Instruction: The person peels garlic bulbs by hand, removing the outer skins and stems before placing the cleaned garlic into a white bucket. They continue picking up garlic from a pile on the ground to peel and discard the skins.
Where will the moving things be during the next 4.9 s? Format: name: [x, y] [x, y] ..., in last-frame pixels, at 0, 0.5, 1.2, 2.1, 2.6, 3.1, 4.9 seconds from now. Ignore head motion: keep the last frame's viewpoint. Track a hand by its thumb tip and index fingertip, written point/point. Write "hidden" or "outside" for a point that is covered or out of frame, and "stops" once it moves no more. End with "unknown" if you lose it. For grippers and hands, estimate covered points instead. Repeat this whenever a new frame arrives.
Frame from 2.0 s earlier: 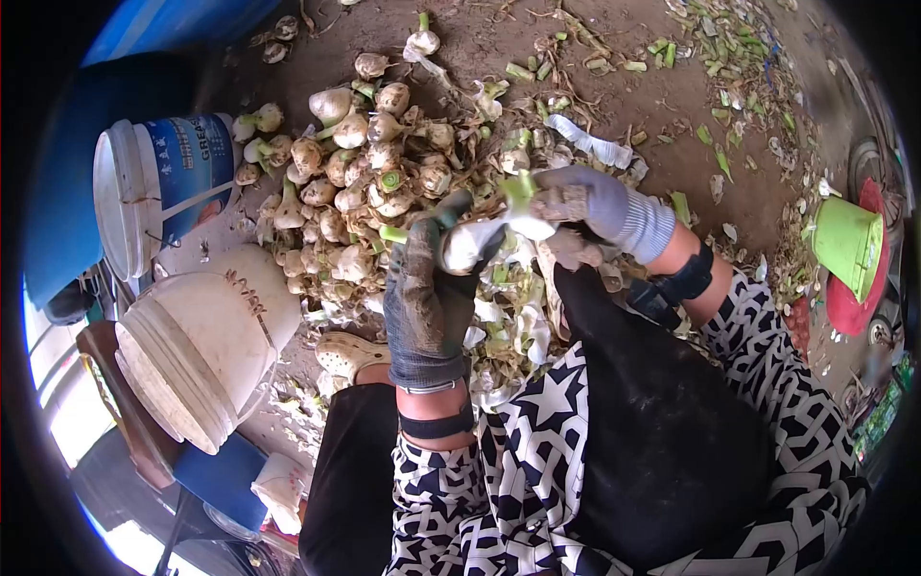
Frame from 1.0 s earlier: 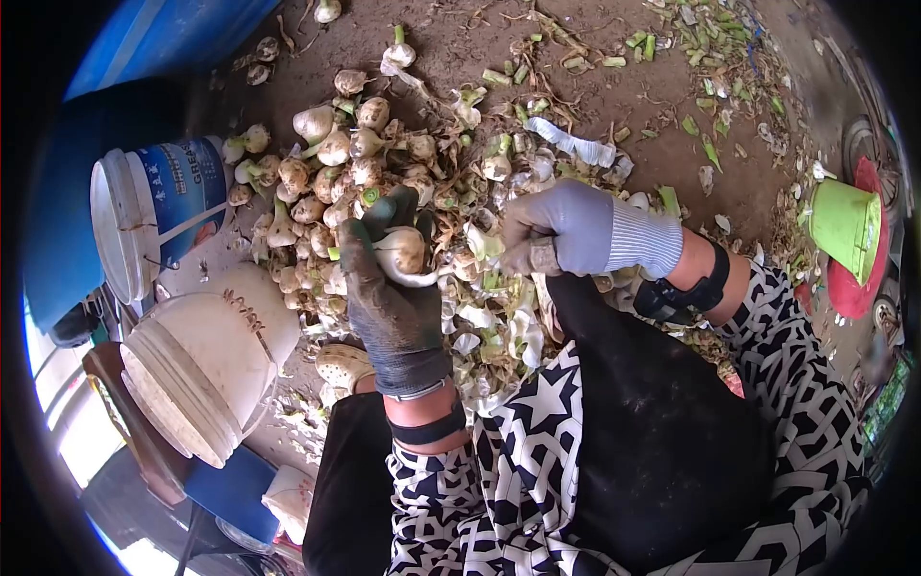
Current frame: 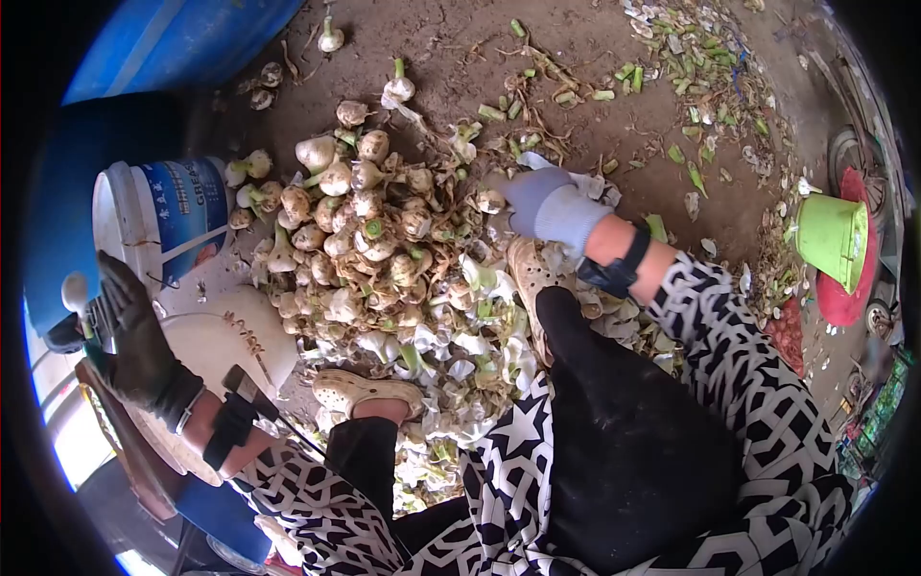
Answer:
garlic bulb with pale stem: [491, 200] [422, 249] [418, 270] [387, 298] [388, 301] [408, 287] [88, 248]
left hand: [99, 339]/[104, 265] [447, 272]/[418, 232] [378, 247]/[410, 237] [332, 283]/[376, 239] [333, 284]/[378, 240] [407, 264]/[404, 239] [99, 287]/[116, 235]
right hand: [513, 217]/[505, 190] [460, 252]/[436, 201] [449, 254]/[451, 270] [565, 299]/[581, 284] [487, 311]/[487, 307] [451, 249]/[389, 227] [572, 202]/[575, 184]

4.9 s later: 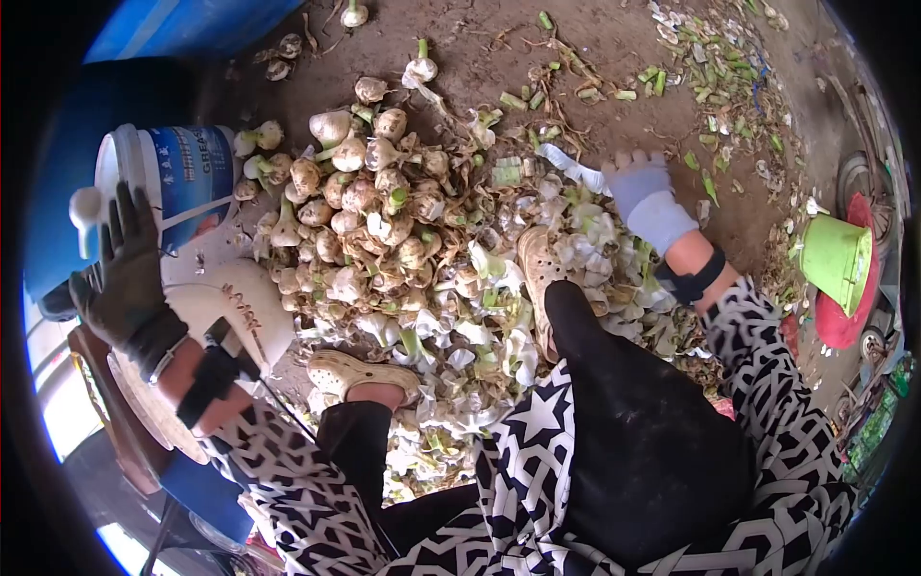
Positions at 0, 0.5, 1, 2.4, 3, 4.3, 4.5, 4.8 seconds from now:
brownish garlic bulb with green stem: hidden [444, 228] [456, 228] [445, 274] [104, 214] hidden hidden hidden
garlic bulb with dry stalk: [426, 204] [426, 204] [426, 204] [426, 204] [426, 204] [479, 269] [476, 262] [482, 254]
left hand: [94, 248]/[117, 195] [446, 261]/[403, 224] [483, 245]/[432, 213] [391, 252]/[432, 207] [160, 271]/[180, 207] [489, 254]/[463, 221] [427, 229]/[449, 215] [430, 244]/[461, 223]
right hand: [590, 197]/[594, 180] [468, 215]/[461, 204] [470, 210]/[462, 193] [644, 203]/[617, 208] [478, 210]/[480, 174] [518, 257]/[505, 266] [508, 228]/[490, 240] [518, 226]/[502, 249]

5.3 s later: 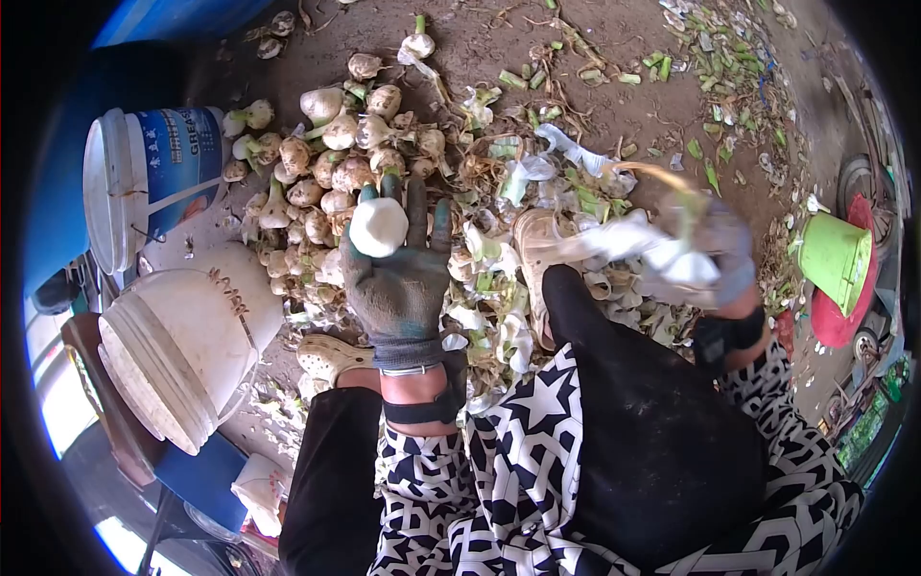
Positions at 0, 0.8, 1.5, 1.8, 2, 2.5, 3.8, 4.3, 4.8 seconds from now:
garlic bulb with thick stem: [430, 143] [424, 123] [461, 158] [487, 184] [490, 185] [503, 188] [543, 231] [517, 236] [60, 217]
small brownish garlic bulb: hidden hidden [469, 120] [463, 140] stops
left hand: [346, 230]/[370, 192] [293, 235]/[311, 207] [452, 232]/[444, 213] [508, 216]/[457, 178] [519, 213]/[465, 176] [526, 221]/[475, 162] [526, 234]/[511, 212] [477, 279]/[473, 258] [73, 294]/[78, 248]
right hand: [665, 226]/[650, 224] [450, 155]/[449, 126] [494, 175]/[475, 166] [504, 193]/[482, 160] [521, 176]/[507, 151] [533, 170]/[526, 159] [557, 220]/[542, 215] [681, 150]/[657, 156] [492, 170]/[499, 149]

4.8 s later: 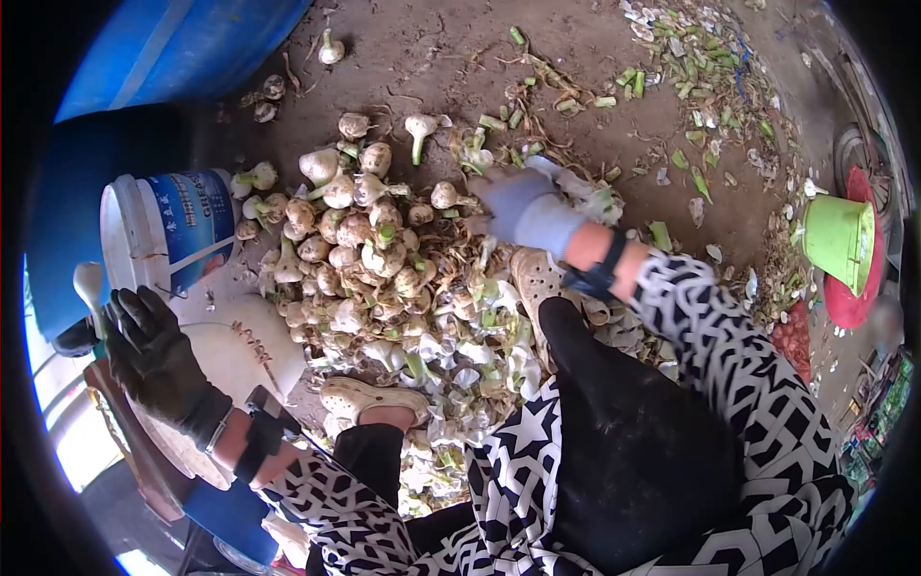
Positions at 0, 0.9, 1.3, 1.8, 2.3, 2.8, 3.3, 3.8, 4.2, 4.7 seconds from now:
small brownish garlic bulb: [445, 194] [463, 251] [466, 248] [461, 240] [461, 275] [441, 278] [364, 283] [392, 265] [387, 279] [233, 275]
left hand: [110, 349]/[111, 310] [490, 266]/[446, 225] [442, 232]/[476, 246] [486, 255]/[442, 225] [458, 244]/[449, 238] [395, 271]/[424, 248] [342, 276]/[344, 243] [369, 266]/[382, 224] [350, 267]/[372, 246] [216, 301]/[215, 238]
right hand: [479, 216]/[484, 195] [473, 227]/[462, 220] [507, 231]/[499, 231] [471, 225]/[465, 217] [487, 256]/[467, 264] [516, 224]/[498, 244] [576, 208]/[594, 201] [431, 297]/[427, 293] [407, 258]/[423, 284] [446, 243]/[431, 237]

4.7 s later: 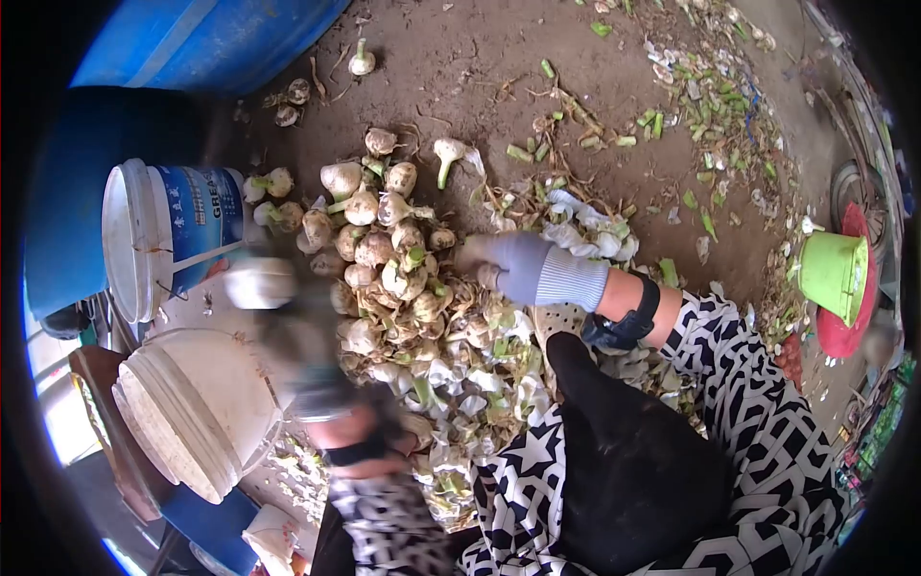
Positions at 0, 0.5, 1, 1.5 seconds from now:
white garlic bulb with long green stem: [449, 150] [425, 214] [426, 277] [437, 309]
left hand: [240, 310]/[241, 241] [449, 259]/[386, 232] [456, 286]/[399, 255] [429, 303]/[426, 275]
right hand: [479, 271]/[463, 263] [435, 207]/[419, 193] [445, 257]/[444, 251] [451, 282]/[461, 291]

